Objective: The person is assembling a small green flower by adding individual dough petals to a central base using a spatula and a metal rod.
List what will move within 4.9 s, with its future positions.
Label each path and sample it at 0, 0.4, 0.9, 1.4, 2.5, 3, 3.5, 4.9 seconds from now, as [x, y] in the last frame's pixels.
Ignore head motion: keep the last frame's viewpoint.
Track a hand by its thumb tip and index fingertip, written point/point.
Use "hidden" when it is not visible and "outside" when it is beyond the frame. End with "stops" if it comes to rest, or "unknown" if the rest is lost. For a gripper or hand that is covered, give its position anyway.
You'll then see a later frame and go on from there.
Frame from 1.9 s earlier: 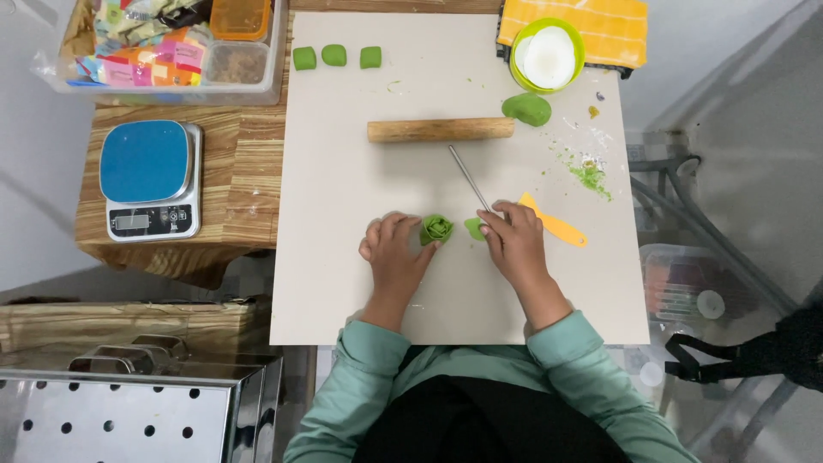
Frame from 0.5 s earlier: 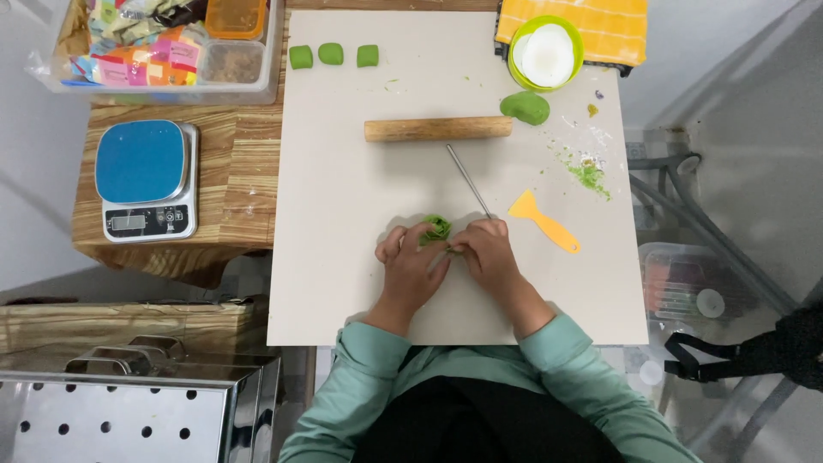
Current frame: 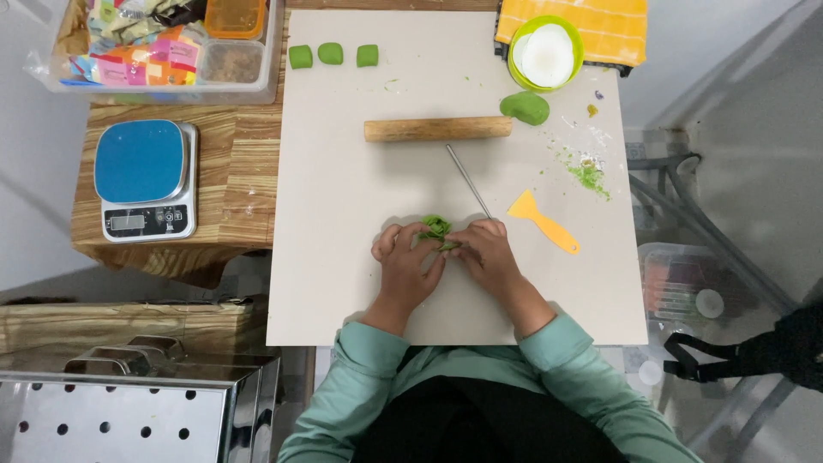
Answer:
left hand: [443, 249]/[438, 250] [442, 253]/[440, 250] [442, 255]/[443, 252] [441, 253]/[442, 249] [440, 240]/[435, 239] [435, 237]/[428, 237] [432, 241]/[425, 242] [432, 246]/[417, 227]
right hand: [452, 249]/[448, 238] [458, 246]/[453, 241] [456, 245]/[455, 241] [456, 248]/[455, 243] [460, 234]/[454, 227] [456, 224]/[452, 215] [449, 218]/[449, 217] [449, 218]/[448, 219]

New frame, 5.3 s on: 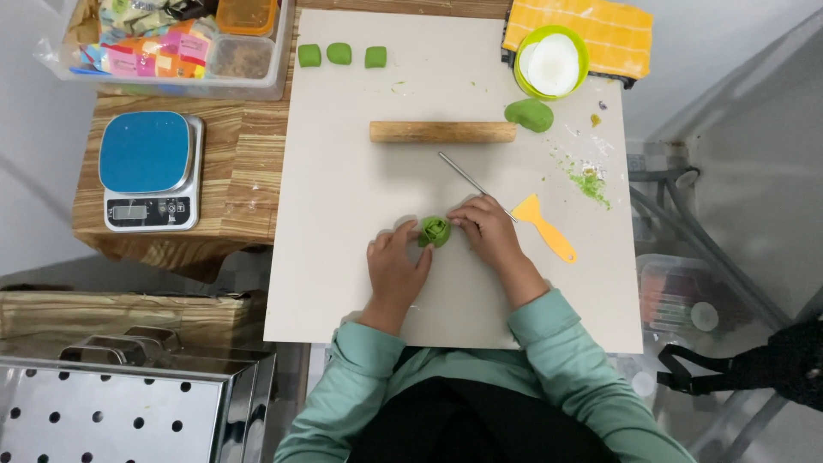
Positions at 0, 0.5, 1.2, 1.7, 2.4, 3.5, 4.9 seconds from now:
right hand: [455, 217]/[450, 216] [453, 217]/[447, 218] [475, 203]/[470, 200] [491, 211]/[493, 202] [460, 245]/[466, 220] [526, 206]/[533, 218] [469, 235]/[471, 233]

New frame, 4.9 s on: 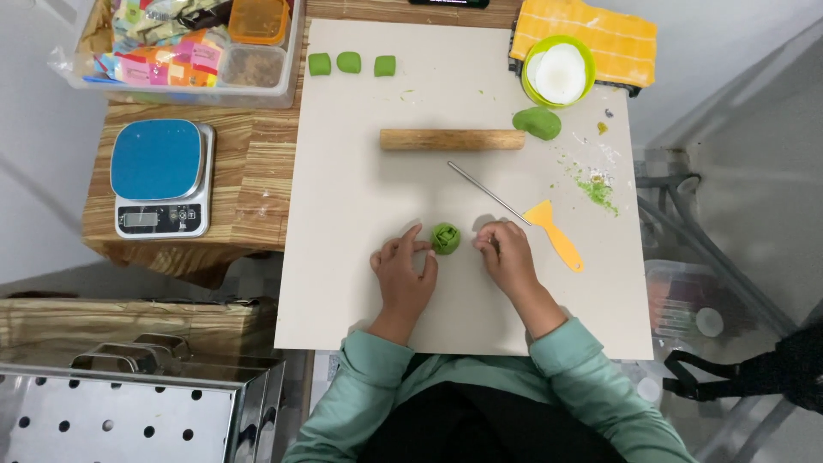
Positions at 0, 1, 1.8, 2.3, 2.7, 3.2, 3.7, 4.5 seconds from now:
yellow plastic spatula: [553, 233] [553, 233] [553, 233] [553, 233] [553, 233] [553, 233] [553, 233] [580, 215]
white paper circle: hidden hidden hidden hidden [549, 69] [551, 73] [511, 168] [484, 243]
left hand: [427, 253]/[421, 228] [430, 251]/[424, 225] [451, 249]/[426, 204] [453, 251]/[434, 223] stops
right hand: [479, 241]/[480, 239] [475, 236]/[470, 237] [515, 217]/[511, 213] [565, 86]/[575, 62] [574, 68]/[578, 60] [576, 75]/[578, 64] [536, 178]/[536, 166] [560, 236]/[576, 226]

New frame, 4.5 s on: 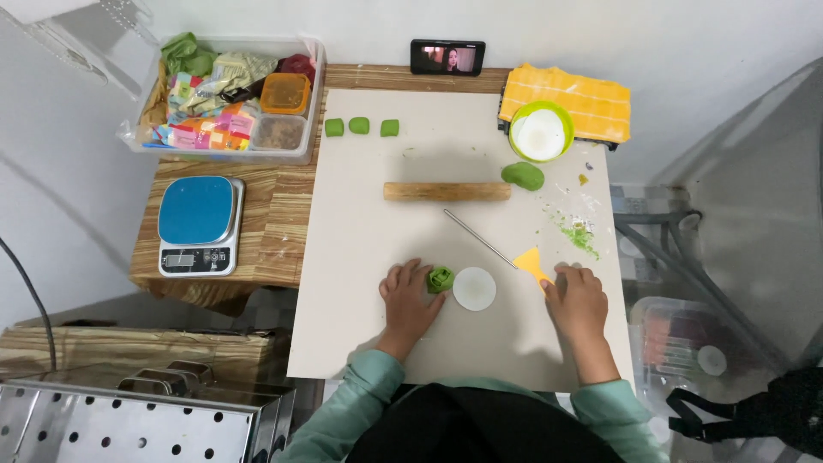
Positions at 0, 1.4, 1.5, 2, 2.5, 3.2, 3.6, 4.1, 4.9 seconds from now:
green dough flower: [440, 279] [439, 280] [439, 280] [439, 280] [440, 283] [439, 289] [438, 285] [475, 287] [475, 289]
yellow plastic spatula: [540, 274] [468, 250] [465, 248] [450, 243] [446, 260] [456, 268] [507, 269] [515, 291] [516, 291]
left hand: [445, 293]/[430, 267] [439, 293]/[426, 277] [439, 294]/[426, 277] [438, 292]/[426, 275] [439, 295]/[426, 280] [442, 301]/[431, 281] [439, 297]/[431, 278] [473, 299]/[467, 280] [484, 304]/[466, 276]
right hand: [543, 282]/[559, 273] [475, 244]/[481, 241] [472, 242]/[478, 240] [460, 239]/[459, 233] [452, 260]/[449, 257] [459, 269]/[458, 267] [516, 273]/[518, 271] [518, 295]/[519, 295] [515, 294]/[517, 293]

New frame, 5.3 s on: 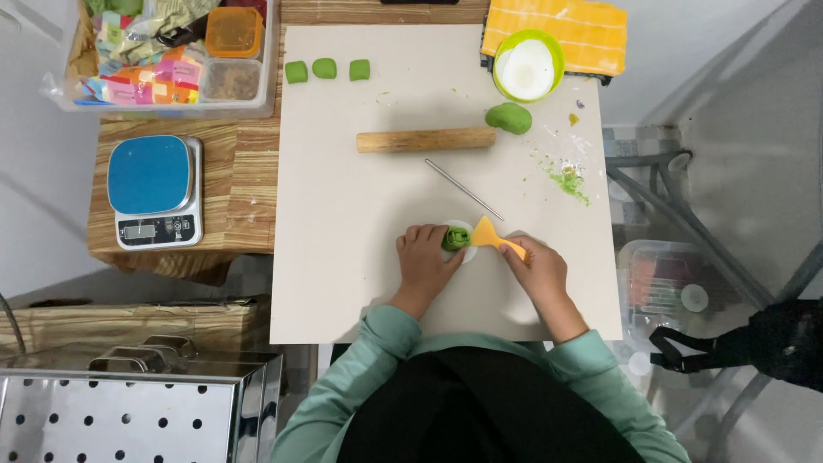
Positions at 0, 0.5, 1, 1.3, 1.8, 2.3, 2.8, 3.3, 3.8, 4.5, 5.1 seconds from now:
green dough flower: [455, 238] [430, 231] [343, 178] [324, 163] stops
yellow plastic spatula: [499, 240] [500, 241] [500, 242] [500, 241] [511, 228] [528, 228] stops
white paper circle: [458, 240] [433, 234] [347, 180] [327, 167] stops
green dough cube: [359, 69] [359, 69] [359, 69] [359, 69] [359, 69] [359, 69] [359, 69] [359, 69] [351, 71] [464, 95] [514, 137]
left hand: [464, 249]/[447, 230] [432, 245]/[413, 214] [349, 196]/[317, 166] [333, 181]/[294, 153] [357, 270]/[341, 255] [364, 271]/[364, 262] [343, 239]/[329, 244] [332, 232]/[326, 238] [331, 234]/[327, 238] [329, 230]/[327, 236] [333, 236]/[330, 242]
right hand: [501, 245]/[503, 243] [502, 245]/[503, 244] [502, 248]/[505, 245] [501, 246]/[504, 243] [525, 235]/[531, 222] [535, 235]/[546, 224] [491, 195]/[499, 177] [360, 85]/[356, 49] [359, 78]/[348, 66] [472, 87]/[462, 79] [591, 145]/[576, 174]

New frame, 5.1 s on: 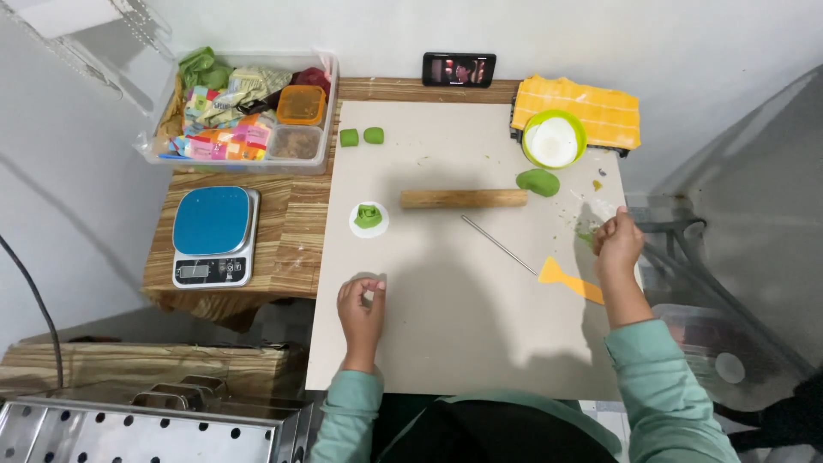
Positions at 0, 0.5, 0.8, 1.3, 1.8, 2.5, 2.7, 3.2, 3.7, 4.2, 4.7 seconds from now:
green dough cube: [549, 198] [592, 233] [591, 233] [589, 235] [585, 228] [581, 219] [579, 217] [584, 212] [583, 215] [600, 204] [589, 215]
right hand: [622, 208]/[610, 233] [599, 217]/[595, 214] [614, 209]/[591, 220] [602, 214]/[589, 227] [604, 206]/[579, 236] [581, 204]/[573, 227] [564, 216]/[573, 220] [574, 201]/[573, 210] [571, 200]/[573, 220] [590, 193]/[599, 192] [612, 192]/[582, 204]

